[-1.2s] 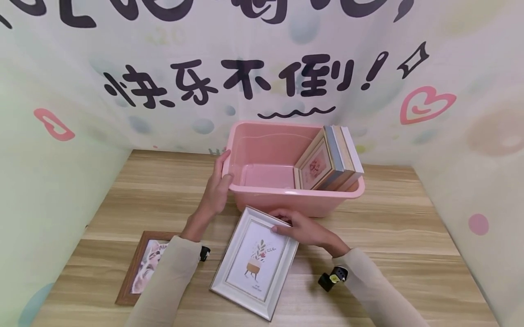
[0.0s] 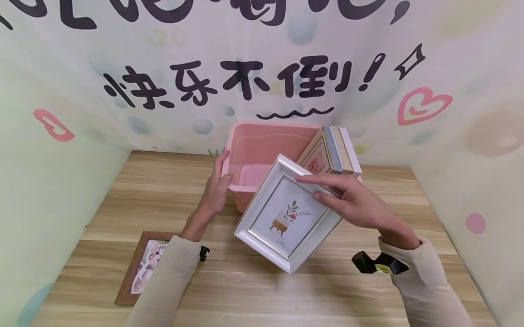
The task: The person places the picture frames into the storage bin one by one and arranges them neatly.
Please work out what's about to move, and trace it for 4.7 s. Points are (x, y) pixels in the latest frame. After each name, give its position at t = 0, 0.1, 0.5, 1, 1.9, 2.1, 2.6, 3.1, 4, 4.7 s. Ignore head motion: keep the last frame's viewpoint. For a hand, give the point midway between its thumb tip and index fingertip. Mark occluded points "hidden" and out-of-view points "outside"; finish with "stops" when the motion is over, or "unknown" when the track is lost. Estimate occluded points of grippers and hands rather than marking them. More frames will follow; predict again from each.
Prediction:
white picture frame with floral print: (290, 214) (293, 207) (301, 182) (315, 141) (314, 136) (308, 143) (302, 156) (297, 159) (304, 161) (310, 162)
right hand: (304, 190) (309, 183) (324, 157) (348, 118) (331, 119) (324, 126) (308, 143) (297, 148) (312, 144) (330, 149)

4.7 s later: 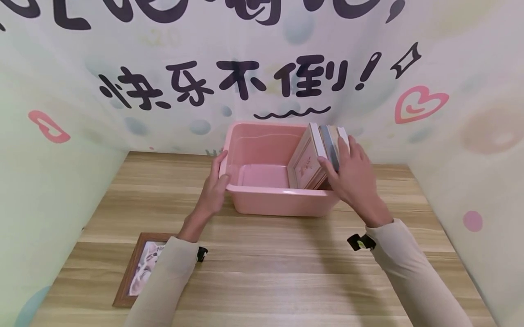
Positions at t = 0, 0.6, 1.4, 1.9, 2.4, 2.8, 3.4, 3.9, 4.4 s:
brown wooden picture frame with cat photo: (146, 270) (146, 270) (155, 271) (156, 271) (166, 236) (179, 202) (226, 147) (273, 122) (298, 117)
left hand: (227, 161) (214, 167) (172, 233) (174, 242) (184, 206) (198, 171) (242, 119) (287, 98) (312, 99)
right hand: (328, 148) (338, 153) stops

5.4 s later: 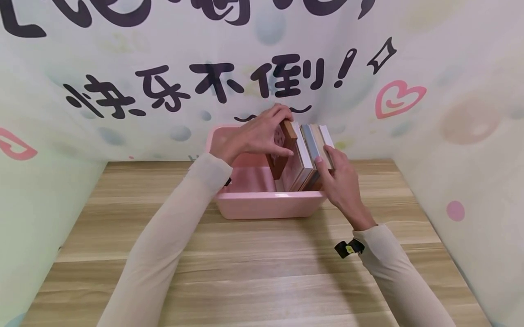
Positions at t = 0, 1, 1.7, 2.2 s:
brown wooden picture frame with cat photo: (279, 150) (277, 167) (281, 169) (281, 169)
left hand: (292, 137) (279, 166) (289, 164) (287, 146)

